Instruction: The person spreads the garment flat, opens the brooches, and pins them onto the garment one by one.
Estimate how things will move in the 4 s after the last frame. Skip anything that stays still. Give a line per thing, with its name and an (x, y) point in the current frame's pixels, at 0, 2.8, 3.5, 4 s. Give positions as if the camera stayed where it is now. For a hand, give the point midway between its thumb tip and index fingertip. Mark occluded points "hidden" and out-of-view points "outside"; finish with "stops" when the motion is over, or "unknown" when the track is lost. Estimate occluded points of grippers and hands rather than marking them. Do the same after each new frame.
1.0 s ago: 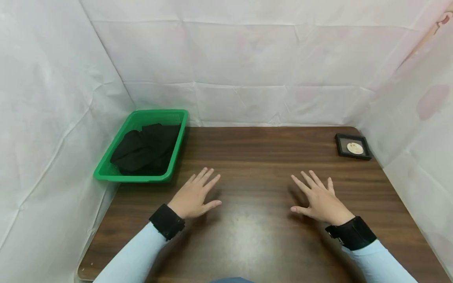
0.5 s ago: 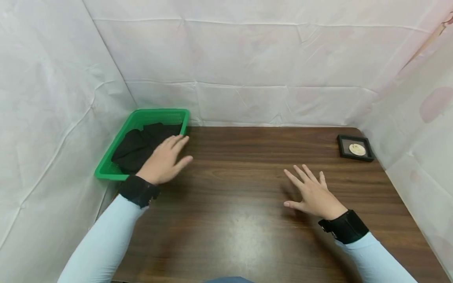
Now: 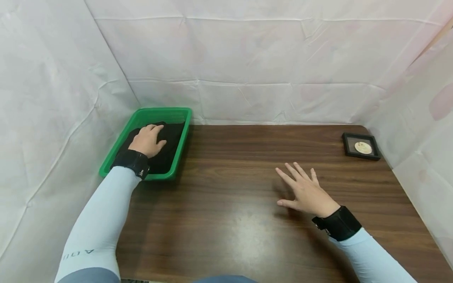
black button-up shirt: (159, 148) (155, 143) (156, 140) (150, 133)
left hand: (161, 133) (165, 146) (150, 132) (139, 120)
right hand: (277, 187) (258, 196) stops

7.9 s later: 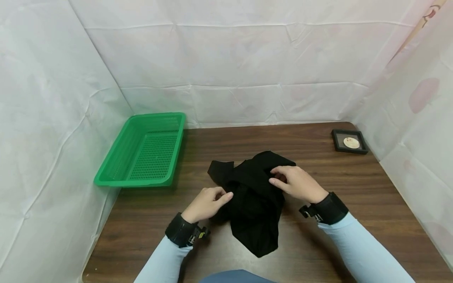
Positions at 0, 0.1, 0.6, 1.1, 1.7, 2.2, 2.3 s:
left hand: (228, 199) (231, 200) (240, 200) (240, 198) (239, 200) (235, 196) (234, 195)
right hand: (270, 178) (265, 173) (230, 178) (236, 174) (255, 157) (286, 146) (294, 146)

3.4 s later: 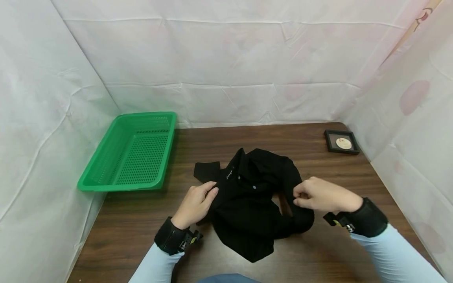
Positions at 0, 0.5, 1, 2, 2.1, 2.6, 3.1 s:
left hand: (218, 190) (218, 190) (219, 192) (223, 193) (224, 194) (223, 203) (214, 180)
right hand: (300, 204) (278, 212) (275, 206) (243, 163) (244, 166) (248, 165) (259, 151)

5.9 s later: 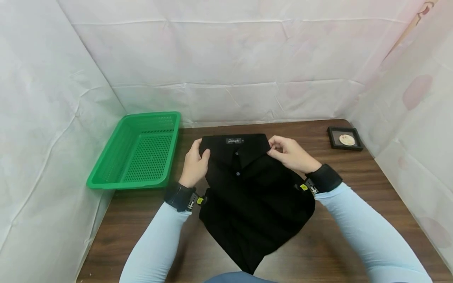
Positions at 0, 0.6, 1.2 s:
left hand: (205, 143) (201, 163) (198, 174)
right hand: (268, 151) (275, 163) (265, 175)

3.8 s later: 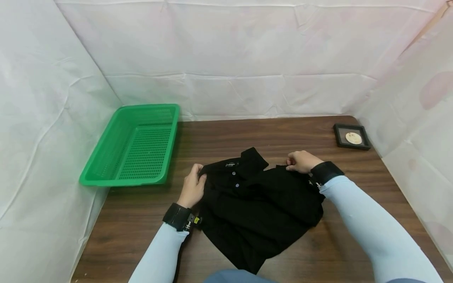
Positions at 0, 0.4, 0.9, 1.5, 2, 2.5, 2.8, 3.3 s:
black button-up shirt: (258, 206) (259, 207) (261, 205) (258, 205) (256, 198) (263, 191) (264, 196) (264, 201)
left hand: (204, 173) (204, 169) (208, 163) (211, 160) (210, 153) (224, 150) (223, 159) (215, 158)
right hand: (289, 168) (318, 175) (334, 179) (263, 164) (268, 151) (283, 134) (286, 147) (294, 154)

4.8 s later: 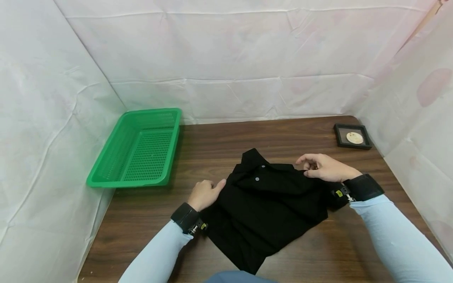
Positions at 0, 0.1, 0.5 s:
left hand: (219, 189) (217, 191) (207, 173)
right hand: (301, 169) (303, 173) (312, 172)

